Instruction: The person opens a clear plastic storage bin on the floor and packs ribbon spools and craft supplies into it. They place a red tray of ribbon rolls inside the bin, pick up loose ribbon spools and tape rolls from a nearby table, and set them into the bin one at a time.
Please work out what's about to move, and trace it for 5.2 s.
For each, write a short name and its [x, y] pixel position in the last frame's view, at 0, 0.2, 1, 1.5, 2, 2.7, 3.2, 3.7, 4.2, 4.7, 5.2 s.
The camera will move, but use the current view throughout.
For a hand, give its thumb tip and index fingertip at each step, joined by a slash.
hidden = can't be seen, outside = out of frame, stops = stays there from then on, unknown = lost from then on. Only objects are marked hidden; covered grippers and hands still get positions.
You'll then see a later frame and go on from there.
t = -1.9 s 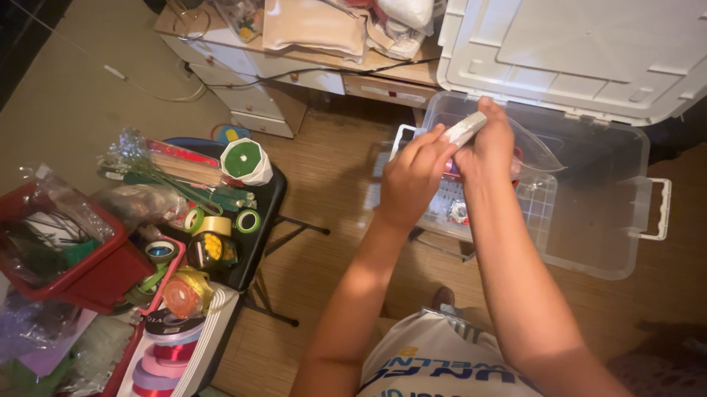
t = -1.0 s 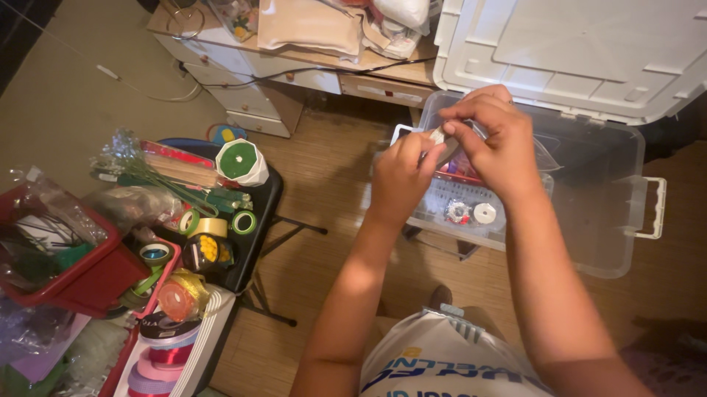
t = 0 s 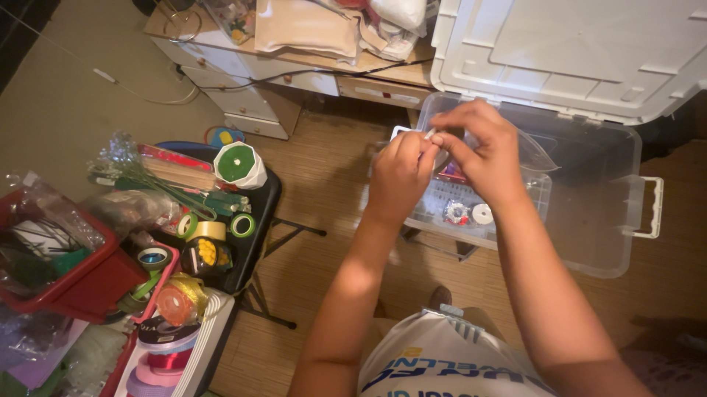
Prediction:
silver-white ribbon spool: [437, 148] [436, 148] [433, 152] [436, 154] [481, 155] [486, 157] [476, 159] [469, 164] stops
gold ribbon spool: [190, 293] [190, 293] [190, 293] [190, 293] [190, 293] [190, 293] [190, 293] [190, 293] [190, 293] [219, 289] [220, 285]
orange ribbon spool: [173, 305] [173, 305] [173, 305] [173, 305] [173, 305] [173, 305] [173, 305] [173, 305] [176, 315] [178, 323] [180, 330]
left hand: [435, 145]/[426, 146] [434, 145]/[425, 146] [432, 146]/[422, 148] [430, 146]/[421, 147] [476, 147]/[456, 117] [469, 155]/[471, 133] [469, 156]/[475, 133] [372, 188]/[372, 179] [169, 326]/[161, 322] [214, 299]/[190, 293] [206, 306]/[183, 302]
right hand: [436, 139]/[437, 121] [436, 136]/[441, 122] [442, 143]/[430, 130] [448, 148]/[430, 135] [499, 152]/[509, 135] [495, 174]/[490, 160] [482, 181]/[482, 179] [385, 184]/[387, 181] [234, 299]/[230, 294] [227, 289]/[231, 285] [229, 278]/[230, 273]

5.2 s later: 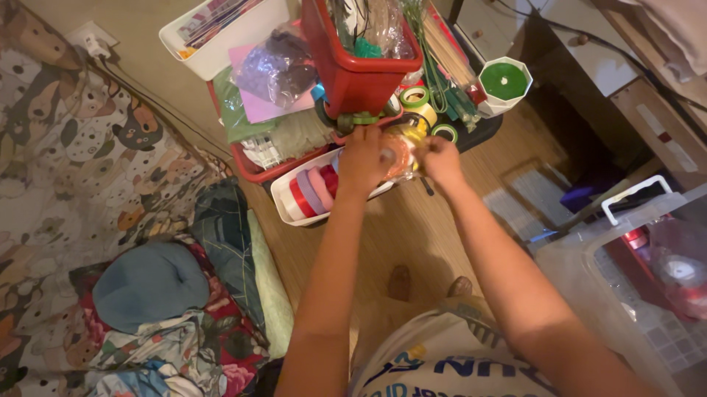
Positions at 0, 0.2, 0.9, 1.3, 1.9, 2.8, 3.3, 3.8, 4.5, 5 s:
gold ribbon spool: [407, 149] [412, 146] [444, 148] [526, 165] outside outside outside outside outside outside
left hand: [390, 155]/[380, 134] [390, 161]/[381, 149] [414, 137]/[405, 118] [533, 130]/[513, 134] outside outside outside outside outside outside
right hand: [415, 151]/[414, 147] [425, 147]/[427, 145] [461, 143]/[459, 138] [556, 154]/[539, 151] outside outside outside outside outside outside

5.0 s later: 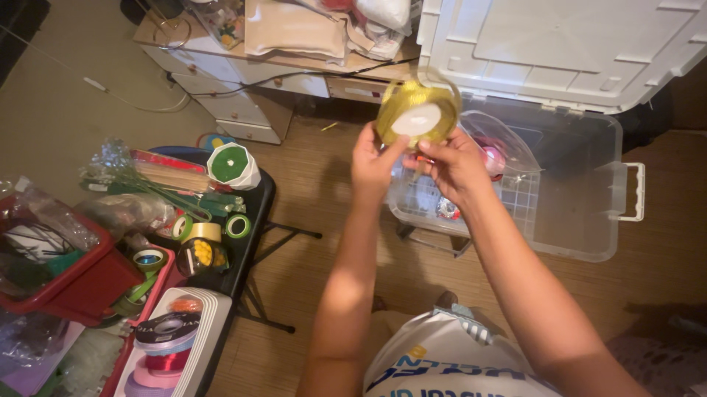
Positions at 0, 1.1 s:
gold ribbon spool: [418, 117] [434, 127]
left hand: [406, 137]/[395, 117] [384, 150]/[369, 123]
right hand: [427, 144]/[425, 129] [449, 130]/[464, 113]

